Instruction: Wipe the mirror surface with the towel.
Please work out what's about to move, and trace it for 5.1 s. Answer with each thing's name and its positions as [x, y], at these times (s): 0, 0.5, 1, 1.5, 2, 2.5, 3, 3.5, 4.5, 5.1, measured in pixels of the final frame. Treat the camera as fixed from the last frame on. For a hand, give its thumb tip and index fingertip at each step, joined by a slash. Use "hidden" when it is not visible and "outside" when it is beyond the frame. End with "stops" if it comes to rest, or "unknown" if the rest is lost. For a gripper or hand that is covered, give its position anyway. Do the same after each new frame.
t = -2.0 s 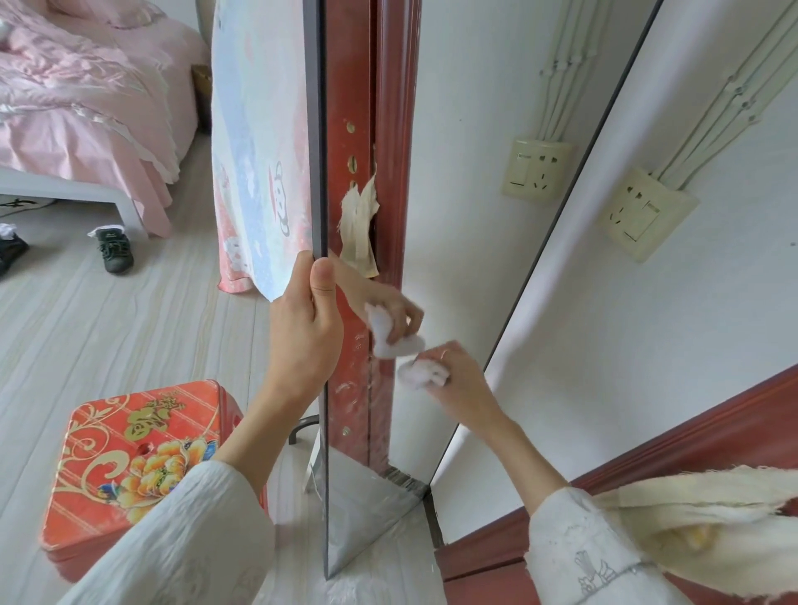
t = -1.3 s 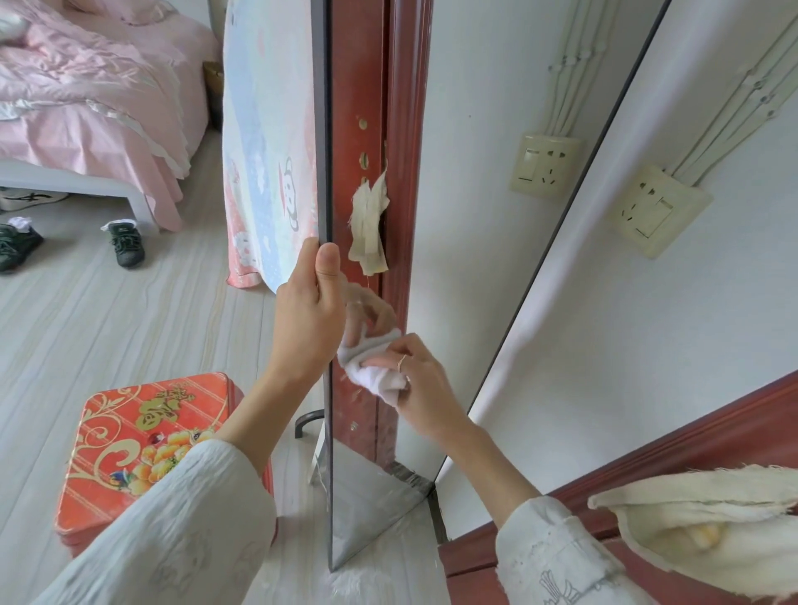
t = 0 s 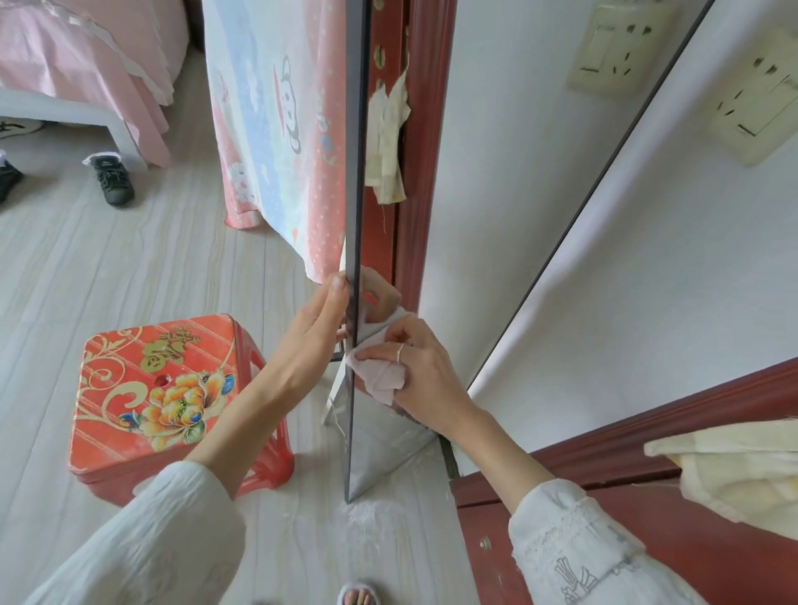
small white towel: [377, 372] [468, 333] [420, 359] [516, 287] [441, 363] [552, 242] [473, 354] [555, 244] [496, 333] [477, 372]
left hand: [341, 272]/[382, 279] [361, 307]/[355, 343] [357, 307]/[355, 340] [365, 317]/[361, 344] [365, 315]/[351, 339] [366, 329]/[359, 349] [366, 330]/[354, 350] [364, 329]/[358, 348] [357, 338]/[365, 353] [352, 368]/[350, 338]
right hand: [365, 373]/[357, 349] [461, 334]/[450, 313] [409, 354]/[407, 341] [514, 291]/[506, 269] [454, 368]/[438, 353] [557, 253]/[550, 239] [481, 361]/[470, 348] [559, 252]/[552, 251] [504, 345]/[500, 330] [479, 369]/[477, 368]

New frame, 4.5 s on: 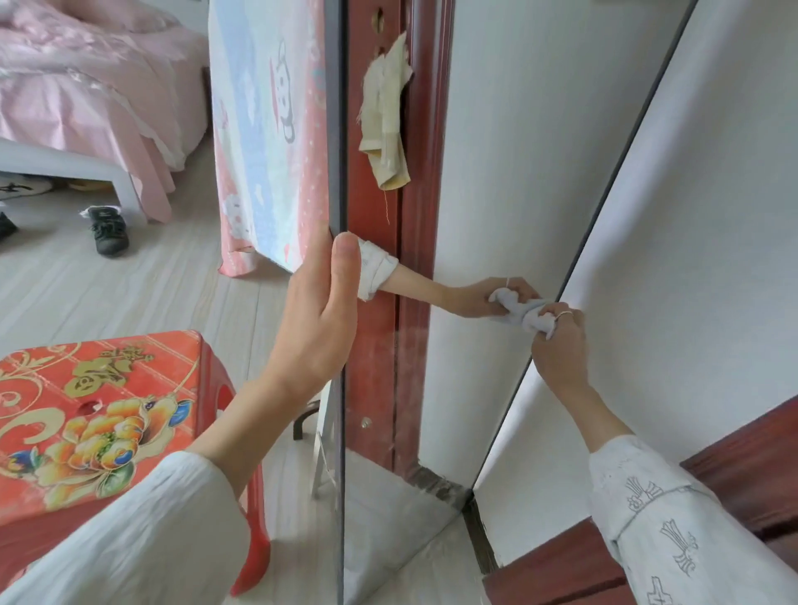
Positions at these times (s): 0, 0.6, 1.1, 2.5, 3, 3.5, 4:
small white towel: [540, 321] [518, 381] [602, 238] [480, 401] [497, 313] [494, 361] [447, 361]
left hand: [352, 230]/[365, 259] [346, 310]/[342, 267] [421, 273]/[417, 283] [345, 317]/[366, 344] [350, 319]/[347, 362] stops
right hand: [553, 334]/[544, 318] [520, 374]/[517, 376] [623, 259]/[620, 226] [479, 407]/[465, 400] [498, 318]/[494, 292] [487, 376]/[481, 349] [438, 366]/[432, 350]

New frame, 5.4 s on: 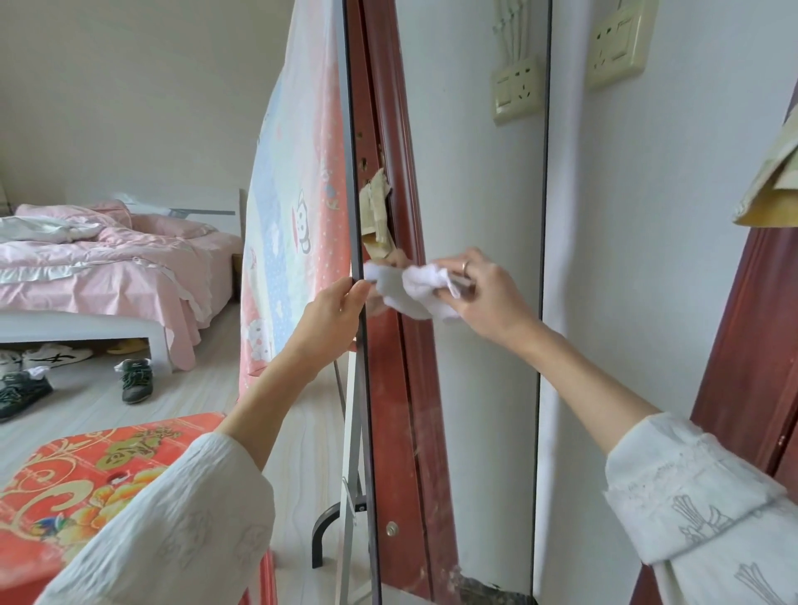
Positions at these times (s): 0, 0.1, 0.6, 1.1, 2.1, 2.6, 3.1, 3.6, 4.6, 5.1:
small white towel: [430, 284] [407, 273] [410, 386] [394, 334] [448, 419] [433, 462] [474, 399] [463, 487] [492, 466] [528, 356]
left hand: [364, 279]/[364, 311] [360, 283]/[367, 314] [348, 285]/[373, 314] [343, 328]/[368, 339] [372, 396]/[367, 412] [370, 399]/[364, 417] [372, 397]/[373, 398] [373, 396]/[368, 418] [366, 398]/[372, 406] [363, 399]/[373, 400]
right hand: [439, 283]/[426, 263] [416, 265]/[407, 254] [407, 379]/[405, 383] [402, 327]/[386, 315] [456, 418]/[444, 416] [425, 469]/[415, 448] [474, 404]/[471, 400] [473, 490]/[453, 477] [502, 481]/[490, 461] [537, 362]/[530, 348]

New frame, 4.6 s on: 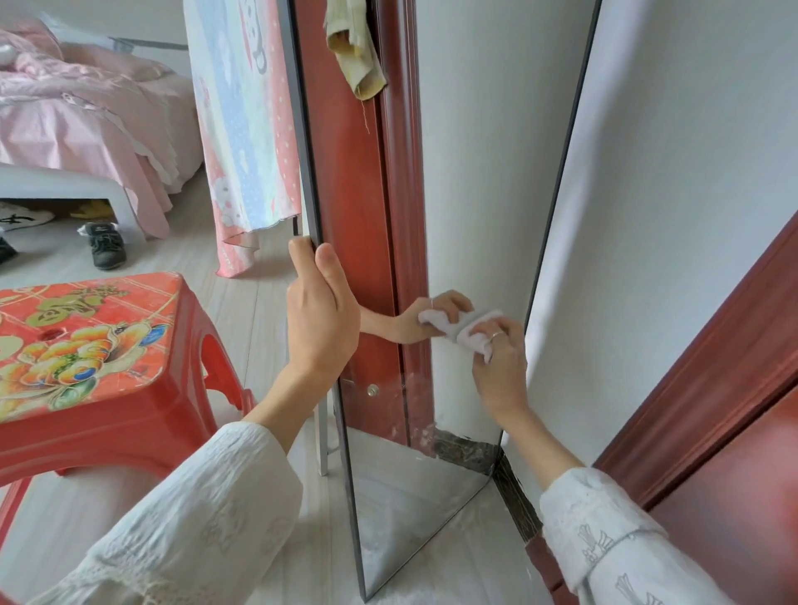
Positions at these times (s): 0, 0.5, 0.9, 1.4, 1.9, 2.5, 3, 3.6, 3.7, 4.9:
small white towel: [479, 337] [541, 212] [495, 326] [542, 237] [522, 300] [504, 381] [530, 379] [480, 405] [477, 422] [493, 390]
left hand: [321, 244]/[332, 256] [316, 245]/[331, 248] [315, 247]/[328, 264] [314, 246]/[329, 262] [318, 295]/[342, 320] [339, 361]/[346, 374] [336, 362]/[345, 378] [332, 356]/[345, 369] [336, 356]/[348, 371] [337, 358]/[344, 343]
right hand: [489, 351]/[478, 331] [552, 219]/[546, 201] [503, 343]/[492, 334] [553, 261]/[535, 246] [534, 325]/[520, 306] [516, 400]/[505, 384] [537, 388]/[532, 376] [490, 423]/[484, 404] [486, 437]/[484, 419] [506, 397]/[495, 378]

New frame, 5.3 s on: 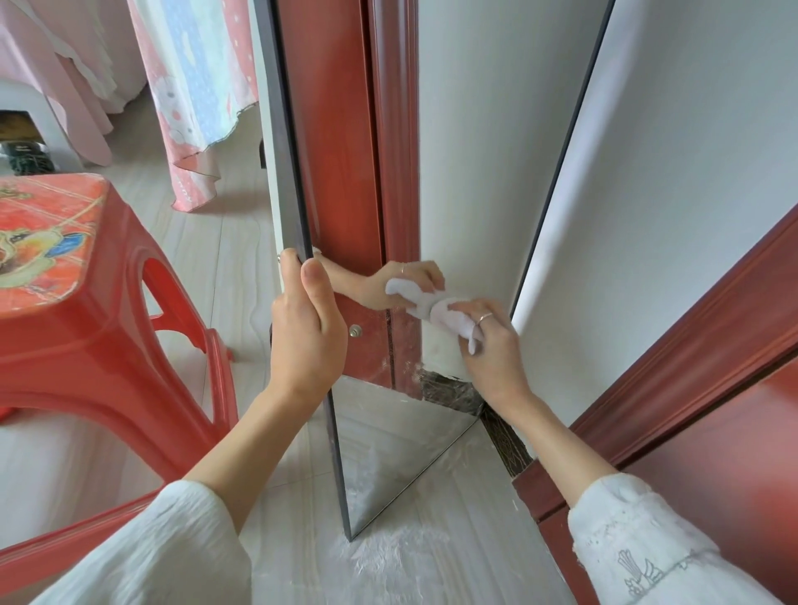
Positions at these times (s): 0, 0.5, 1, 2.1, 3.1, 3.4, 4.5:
small white towel: [454, 322] [465, 334] [422, 333] [385, 378] [351, 340] [352, 416] [382, 334]
left hand: [312, 253]/[327, 250] [307, 248]/[318, 250] [309, 247]/[317, 257] [317, 261]/[300, 234] [294, 256]/[340, 273] [296, 260]/[314, 306] [306, 268]/[297, 311]
right hand: [468, 336]/[451, 307] [479, 343]/[466, 328] [422, 340]/[410, 314] [382, 377]/[368, 358] [338, 334]/[330, 312] [345, 414]/[341, 397] [362, 345]/[362, 334]

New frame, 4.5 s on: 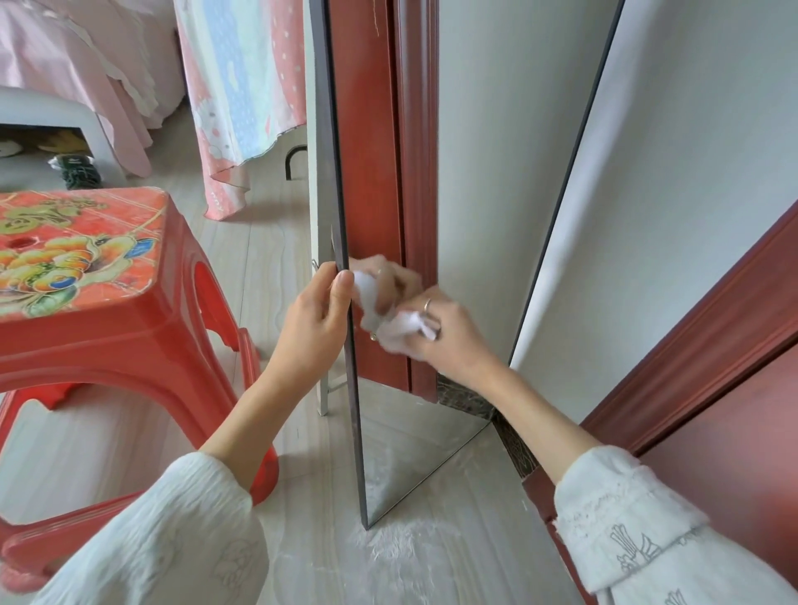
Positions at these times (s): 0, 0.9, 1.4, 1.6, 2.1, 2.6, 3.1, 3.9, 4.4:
small white towel: [407, 329] [404, 341] [383, 433] [382, 458] [420, 454] [434, 420] [481, 387] [481, 419] [482, 381]
left hand: [347, 269]/[339, 305] [344, 313]/[359, 311] [355, 371]/[344, 319] [362, 390]/[368, 367] [367, 394]/[366, 408] [364, 392]/[361, 404] [364, 393]/[361, 405] [369, 394]/[363, 403] [367, 415]/[364, 426]
right hand: [389, 338]/[389, 328] [402, 343]/[392, 326] [394, 435]/[372, 418] [392, 464]/[383, 453] [432, 452]/[417, 447] [441, 424]/[429, 406] [496, 403]/[481, 382] [490, 430]/[478, 411] [489, 394]/[487, 372]

